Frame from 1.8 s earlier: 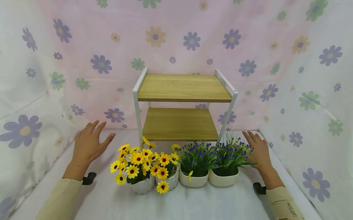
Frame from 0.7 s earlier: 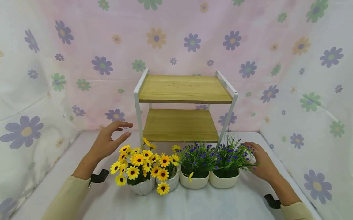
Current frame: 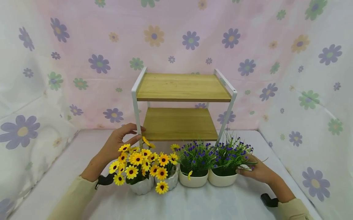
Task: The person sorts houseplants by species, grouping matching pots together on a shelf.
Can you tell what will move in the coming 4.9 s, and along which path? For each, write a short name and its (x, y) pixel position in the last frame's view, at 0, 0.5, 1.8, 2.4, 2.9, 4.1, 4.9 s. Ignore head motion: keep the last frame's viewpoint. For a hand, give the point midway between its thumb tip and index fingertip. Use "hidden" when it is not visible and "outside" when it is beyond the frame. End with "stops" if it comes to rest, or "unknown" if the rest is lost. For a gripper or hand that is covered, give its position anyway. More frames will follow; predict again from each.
purple flowers in cream oval pot: (225, 166) (225, 166) (249, 134) (244, 118) (234, 82) (214, 66) (213, 66)
right hand: (231, 163) (228, 170) (252, 145) (244, 125) (238, 92) (220, 75) (229, 85)

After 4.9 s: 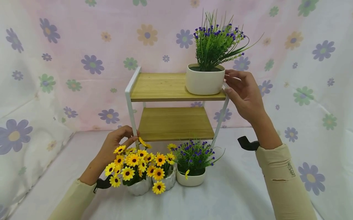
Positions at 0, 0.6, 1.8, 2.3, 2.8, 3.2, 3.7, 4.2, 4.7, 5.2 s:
purple flowers in cream oval pot: (192, 166) (192, 166) (192, 166) (192, 165) (193, 162) (195, 156) (194, 140) (183, 116) (168, 86) (157, 69)
right hand: (223, 83) (232, 118) (201, 166) (194, 168) (195, 162) (198, 157) (199, 141) (190, 115) (174, 91) (167, 84)

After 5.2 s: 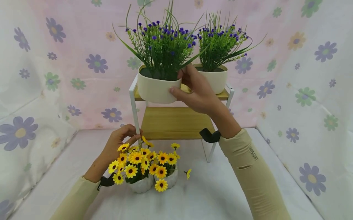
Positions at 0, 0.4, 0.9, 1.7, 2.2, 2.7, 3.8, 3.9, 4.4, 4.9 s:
purple flowers in cream oval pot: (161, 68) (156, 64) stops
yellow daisies in white ribbed pot: (165, 168) (165, 168) (165, 168) (165, 168) (165, 168) (165, 168) (165, 168) (165, 168) (167, 167) (174, 158)
right hand: (170, 84) (164, 78) (163, 74) (175, 101) (182, 128) (180, 146) (163, 171) (163, 171) (164, 169) (173, 159)

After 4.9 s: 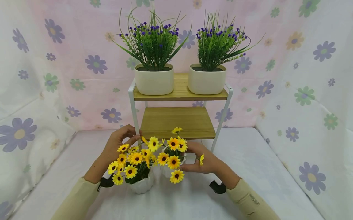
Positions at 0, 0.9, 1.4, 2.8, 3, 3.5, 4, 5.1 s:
yellow daisies in white ribbed pot: (173, 158) (192, 131) (193, 120) (196, 116) stops
right hand: (172, 159) (193, 134) (194, 131) (197, 121) (198, 125) (181, 142) (147, 177) (141, 182)

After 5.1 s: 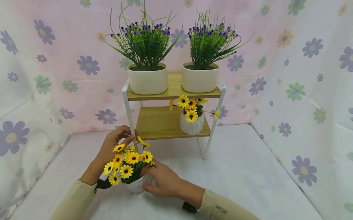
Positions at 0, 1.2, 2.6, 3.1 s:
yellow daisies in white ribbed pot: (133, 169) (137, 164) (147, 127) (149, 118)
right hand: (137, 181) (140, 178) (151, 138) (151, 128)

